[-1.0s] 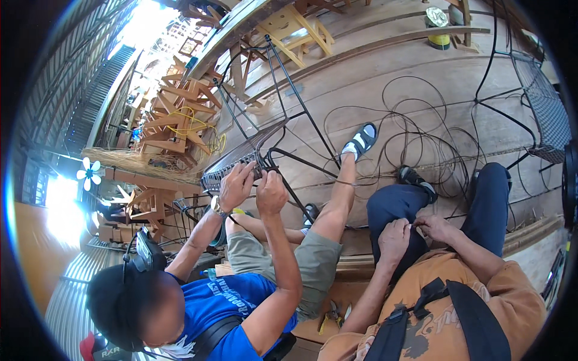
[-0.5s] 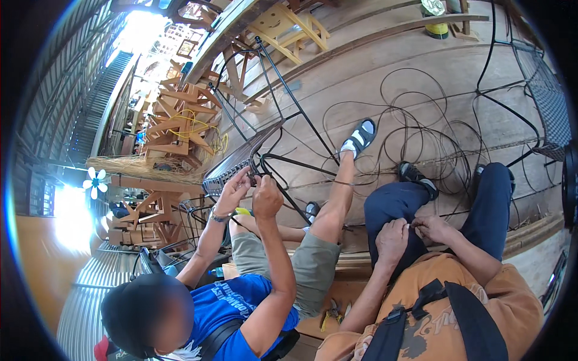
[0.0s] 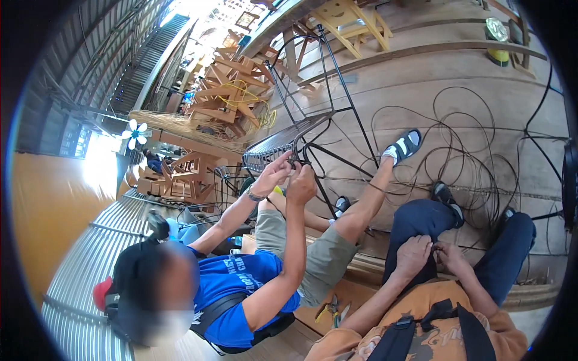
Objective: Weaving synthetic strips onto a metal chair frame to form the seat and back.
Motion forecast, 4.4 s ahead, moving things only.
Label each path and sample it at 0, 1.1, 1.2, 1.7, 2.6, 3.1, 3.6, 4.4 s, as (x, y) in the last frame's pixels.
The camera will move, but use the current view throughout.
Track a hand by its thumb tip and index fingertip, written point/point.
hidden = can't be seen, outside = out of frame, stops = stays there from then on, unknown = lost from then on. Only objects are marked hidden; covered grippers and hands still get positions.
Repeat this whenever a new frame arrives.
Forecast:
long dark brown synthetic weaving strip: (449, 167) (453, 161) (452, 162) (453, 165) (487, 194) (445, 198) (462, 184) (478, 207)
left hand: (430, 242)/(428, 242) (430, 239)/(426, 239) (430, 238)/(426, 238) (433, 234)/(429, 234) (354, 144)/(358, 146) (440, 199)/(435, 190) (453, 231)/(447, 223) (460, 225)/(455, 220)
right hand: (440, 253)/(435, 248) (442, 243)/(441, 243) (442, 242)/(442, 244) (451, 242)/(450, 242) (468, 215)/(462, 221) (462, 198)/(458, 208) (484, 209)/(481, 218) (514, 217)/(510, 217)

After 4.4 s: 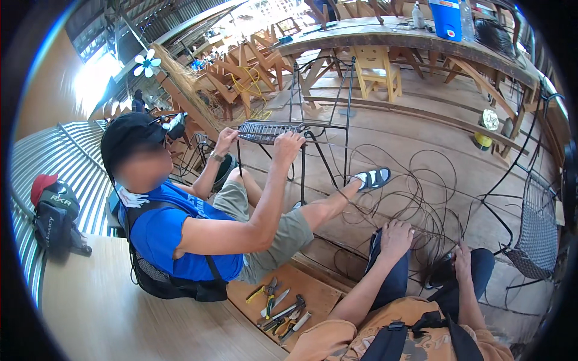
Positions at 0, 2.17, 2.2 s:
long dark brown synthetic weaving strip: (429, 226) (487, 237) (487, 240)
left hand: (413, 231)/(408, 227) (436, 64)/(421, 52) (426, 64)/(407, 56)

